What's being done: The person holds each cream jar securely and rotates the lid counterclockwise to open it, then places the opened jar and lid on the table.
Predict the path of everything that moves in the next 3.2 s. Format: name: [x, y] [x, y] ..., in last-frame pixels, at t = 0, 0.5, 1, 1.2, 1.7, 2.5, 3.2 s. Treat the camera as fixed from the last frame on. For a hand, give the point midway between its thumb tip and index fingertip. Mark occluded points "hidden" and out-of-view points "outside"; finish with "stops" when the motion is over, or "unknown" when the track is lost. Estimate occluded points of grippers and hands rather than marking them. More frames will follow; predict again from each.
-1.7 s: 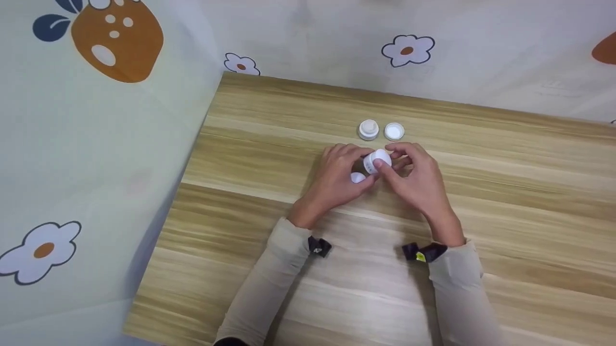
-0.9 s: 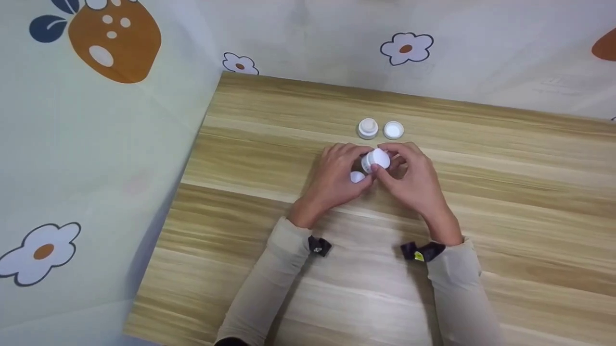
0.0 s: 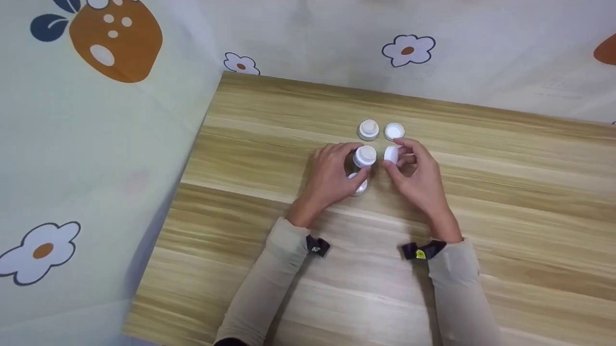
small white cream jar: [364, 157] [346, 149] [346, 149] [344, 149] [343, 149] [361, 152] [365, 154]
round white jar lid: [391, 156] [396, 156] [414, 152] [414, 153] [416, 152] [401, 153] [392, 155]
left hand: [361, 160] [345, 152] [342, 152] [341, 152] [342, 151] [354, 154] [357, 157]
right hand: [385, 156] [393, 162] [410, 155] [413, 157] [415, 157] [399, 158] [395, 157]

